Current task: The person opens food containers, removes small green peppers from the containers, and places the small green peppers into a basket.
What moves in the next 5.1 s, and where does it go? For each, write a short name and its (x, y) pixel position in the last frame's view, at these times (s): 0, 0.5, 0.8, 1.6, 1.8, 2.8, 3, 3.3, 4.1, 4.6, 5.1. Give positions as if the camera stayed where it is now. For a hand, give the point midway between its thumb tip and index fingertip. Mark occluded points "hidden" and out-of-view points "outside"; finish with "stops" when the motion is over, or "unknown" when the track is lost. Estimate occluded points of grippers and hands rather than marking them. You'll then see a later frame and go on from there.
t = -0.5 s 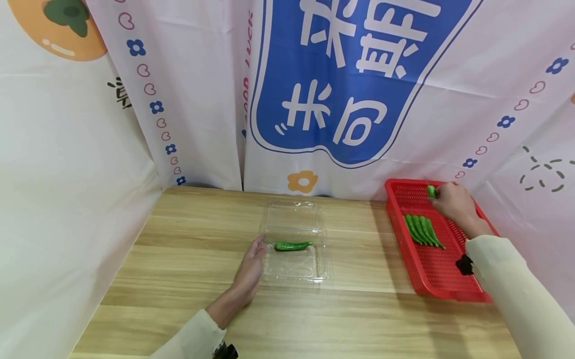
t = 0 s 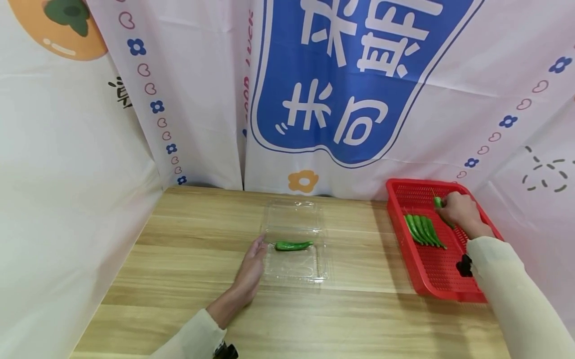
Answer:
small green pepper: (440, 206) (443, 221) (442, 226) (439, 231) stops
right hand: (432, 212) (432, 222) (431, 224) (428, 229) (428, 229) (429, 224) (425, 218) (423, 209) (396, 197) (377, 197) (355, 203)

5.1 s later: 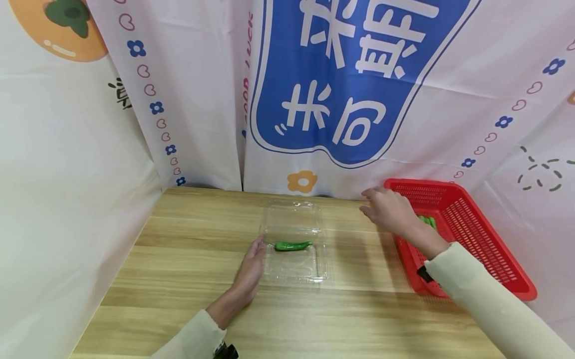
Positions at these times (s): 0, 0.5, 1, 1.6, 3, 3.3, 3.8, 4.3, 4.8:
small green pepper: (292, 246) (292, 246) (292, 246) (292, 246) (282, 246) (281, 247) (281, 250) (282, 254) (283, 254)
right hand: (353, 203) (331, 211) (313, 219) (296, 233) (278, 249) stops

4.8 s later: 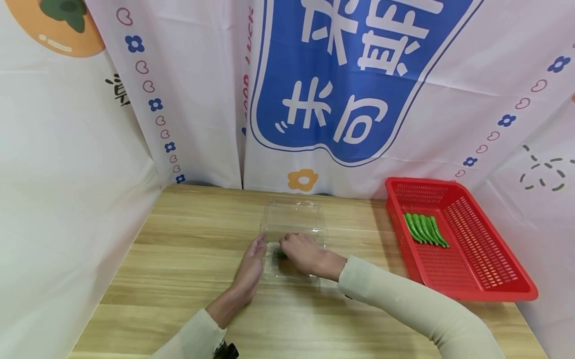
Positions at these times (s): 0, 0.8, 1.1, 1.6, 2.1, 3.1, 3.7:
small green pepper: (283, 253) (288, 247) (290, 242) (301, 230) (323, 213) (378, 194) hidden
right hand: (278, 250) (285, 248) (285, 244) (297, 233) (318, 217) (370, 202) unknown

